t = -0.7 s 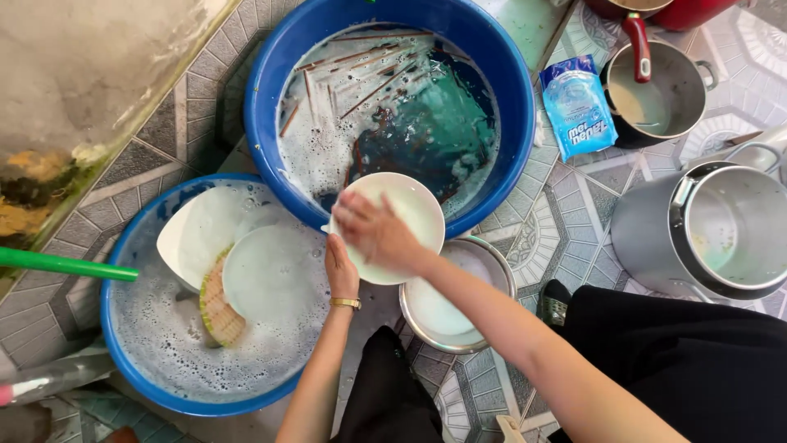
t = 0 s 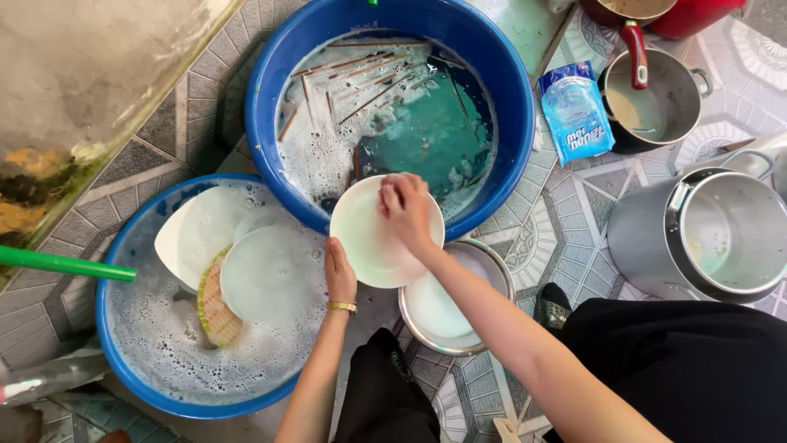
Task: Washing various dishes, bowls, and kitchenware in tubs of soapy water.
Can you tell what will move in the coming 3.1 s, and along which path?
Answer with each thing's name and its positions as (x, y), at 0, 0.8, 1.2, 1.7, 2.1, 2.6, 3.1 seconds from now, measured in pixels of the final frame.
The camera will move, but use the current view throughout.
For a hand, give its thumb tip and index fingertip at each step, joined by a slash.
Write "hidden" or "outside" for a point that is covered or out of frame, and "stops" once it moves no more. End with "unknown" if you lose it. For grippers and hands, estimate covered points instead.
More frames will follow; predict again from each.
round white bowl: (386, 230) (440, 256) (409, 244) (393, 237) (385, 235) (429, 255) (430, 275)
small soapy scrubbing sponge: (396, 197) (456, 275) (454, 285) (384, 275) (405, 254) (403, 265) (430, 315)
left hand: (334, 240)/(338, 231) (398, 275)/(412, 238) (368, 237)/(366, 220) (340, 237)/(349, 231) (333, 239)/(346, 232) (378, 248)/(387, 245) (404, 252)/(403, 235)
right hand: (380, 194)/(380, 191) (458, 266)/(451, 262) (445, 288)/(443, 285) (378, 272)/(370, 252) (399, 265)/(393, 237) (391, 283)/(383, 261) (422, 322)/(416, 289)

